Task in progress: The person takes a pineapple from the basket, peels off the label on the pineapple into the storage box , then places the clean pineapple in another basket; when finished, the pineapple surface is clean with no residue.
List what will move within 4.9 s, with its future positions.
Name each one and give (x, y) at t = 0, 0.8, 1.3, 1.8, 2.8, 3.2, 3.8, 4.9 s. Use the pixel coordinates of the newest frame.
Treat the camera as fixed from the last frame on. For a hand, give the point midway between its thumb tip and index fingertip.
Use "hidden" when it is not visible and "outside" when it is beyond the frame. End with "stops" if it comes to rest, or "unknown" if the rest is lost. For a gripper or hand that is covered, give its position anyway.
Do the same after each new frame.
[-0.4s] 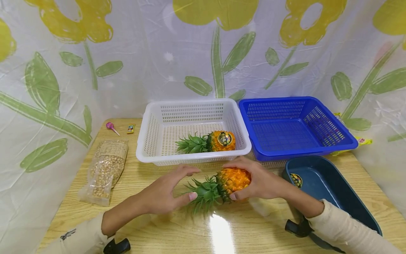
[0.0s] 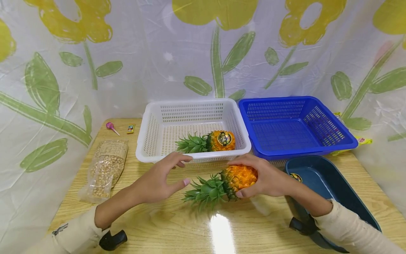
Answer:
small orange pineapple: (231, 182) (241, 174) (246, 166) (251, 155) (262, 133) (273, 125) (283, 118) (293, 114)
left hand: (187, 169) (178, 152) (176, 154) (176, 159) stops
right hand: (227, 178) (238, 170) (243, 162) (248, 150) (259, 128) (268, 120) (279, 112) (291, 106)

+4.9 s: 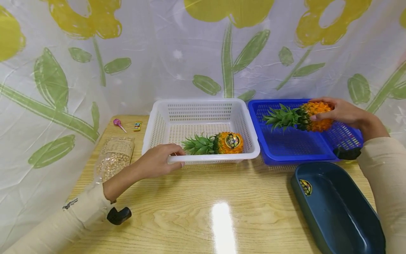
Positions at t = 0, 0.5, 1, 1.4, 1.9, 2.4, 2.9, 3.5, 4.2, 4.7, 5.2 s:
small orange pineapple: (306, 117) (303, 118) (299, 120) (296, 121) (295, 123) (296, 127) stops
left hand: (181, 162) (181, 162) (181, 162) (181, 162) (181, 161) (181, 162) (181, 162) (181, 162) (180, 161) (173, 153) (162, 143)
right hand: (304, 109) (299, 111) (294, 113) (290, 114) (292, 116) (294, 121) (295, 122) (296, 116) (293, 109) (281, 110) (265, 116)

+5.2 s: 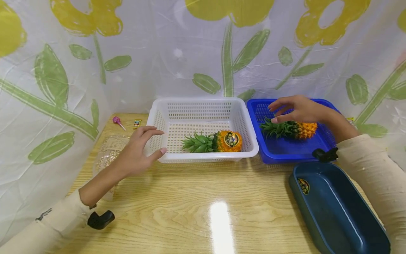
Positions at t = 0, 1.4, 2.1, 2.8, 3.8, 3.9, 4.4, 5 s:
left hand: (161, 141) (153, 137) stops
right hand: (264, 116) (215, 128) (211, 136) stops

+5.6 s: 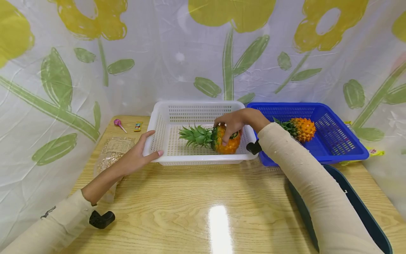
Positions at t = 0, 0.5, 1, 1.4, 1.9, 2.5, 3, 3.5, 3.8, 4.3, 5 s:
small orange pineapple: (217, 138) (219, 132) (223, 130) (226, 134) (226, 142) (223, 157) (223, 168) (220, 179) (217, 185) (215, 196) (215, 197)
round black and yellow label: (234, 135) (236, 129) (238, 122) (242, 126) (246, 135) (246, 150) (246, 164) (242, 176) (239, 183) (235, 193) (232, 193)
right hand: (212, 135) (214, 129) (219, 128) (222, 131) (223, 139) (222, 153) (223, 164) (220, 175) (218, 182) (219, 193) (216, 194)

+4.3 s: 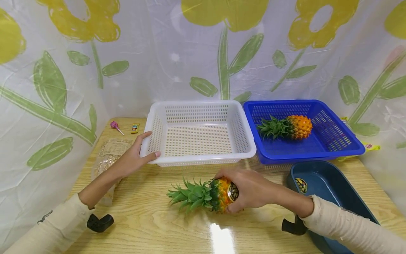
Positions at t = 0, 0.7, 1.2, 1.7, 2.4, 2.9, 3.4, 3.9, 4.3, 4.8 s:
left hand: (151, 140) (151, 140) (144, 137) (168, 156) (199, 186) (206, 194) stops
right hand: (216, 193) (215, 193) (213, 193) (212, 192) (212, 191) (213, 190) (211, 189) (212, 189) (215, 185) (218, 184)

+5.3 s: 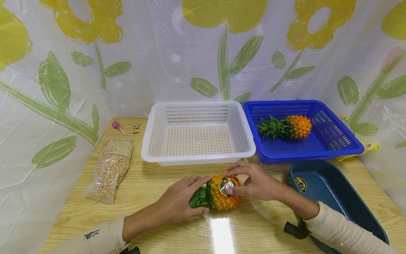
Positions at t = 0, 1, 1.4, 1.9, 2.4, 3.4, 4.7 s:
round black and yellow label: (227, 186) (227, 186) (227, 186) (228, 186) (227, 186) (246, 181) (295, 183)
right hand: (220, 182) (220, 181) (221, 180) (224, 182) (227, 184) (244, 179) (288, 174)

